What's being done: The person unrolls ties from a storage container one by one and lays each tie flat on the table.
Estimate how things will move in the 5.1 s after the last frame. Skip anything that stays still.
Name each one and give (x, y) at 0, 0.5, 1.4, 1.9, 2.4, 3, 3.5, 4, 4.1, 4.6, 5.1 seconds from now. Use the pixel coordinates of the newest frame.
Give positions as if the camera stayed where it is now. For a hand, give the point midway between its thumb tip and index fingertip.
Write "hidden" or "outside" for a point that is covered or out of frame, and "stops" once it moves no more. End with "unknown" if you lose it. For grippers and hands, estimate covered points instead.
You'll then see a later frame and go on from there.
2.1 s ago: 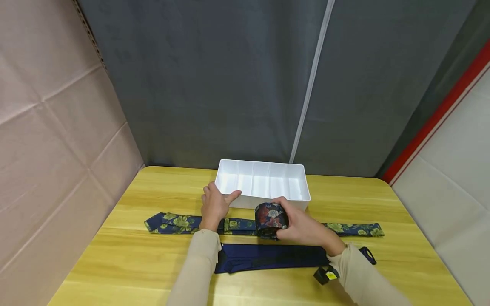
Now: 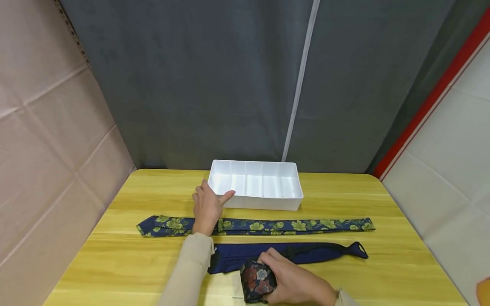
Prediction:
dark tie with red and blue flowers: (257, 281) (259, 281) (256, 283) (257, 285) (258, 284) (259, 285) (258, 286) (262, 287) (261, 288) (263, 289) (264, 291)
left hand: (218, 186) (227, 196) (238, 285) (242, 282) (244, 284) (241, 291) (240, 293) stops
right hand: (257, 289) (258, 287) (254, 292) (254, 293) (254, 291) (256, 290) (254, 286) (262, 287) (262, 289) (260, 290) (265, 297)

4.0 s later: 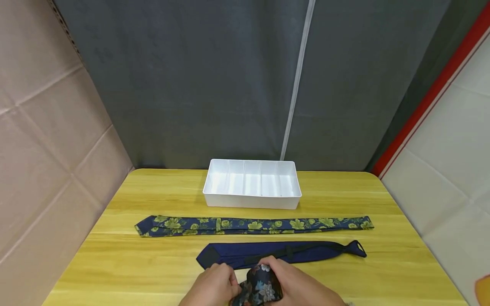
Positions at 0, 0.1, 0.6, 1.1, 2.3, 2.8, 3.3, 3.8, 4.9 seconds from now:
dark tie with red and blue flowers: (260, 286) (259, 287) (261, 288) (262, 291) (261, 292) (261, 292) (263, 293) (264, 293) (268, 291)
right hand: (260, 287) (260, 288) (257, 289) (263, 296) (271, 299) (274, 301) (282, 300) (287, 304) (302, 303)

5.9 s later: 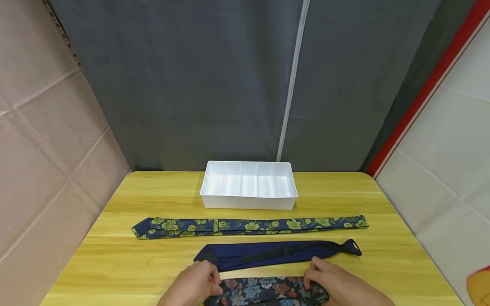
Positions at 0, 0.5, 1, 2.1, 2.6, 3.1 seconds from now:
dark tie with red and blue flowers: (266, 292) (267, 291) (269, 291) (274, 289) (276, 290) (279, 290)
left hand: (219, 295) (216, 295) (215, 294) (212, 295) stops
right hand: (309, 305) (314, 303) (322, 302) (340, 302) (351, 298) (359, 295)

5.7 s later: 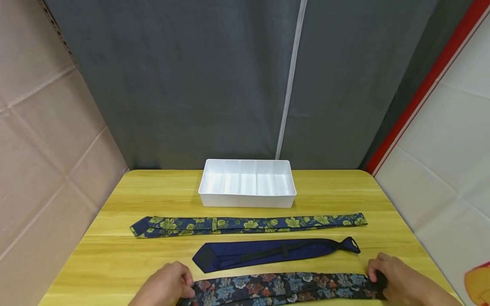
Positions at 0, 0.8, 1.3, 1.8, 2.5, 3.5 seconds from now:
left hand: (192, 295) (191, 296) (188, 295) (180, 295) (173, 294) (161, 294)
right hand: (382, 289) (387, 288) (384, 288) (386, 287) (391, 284) (392, 279)

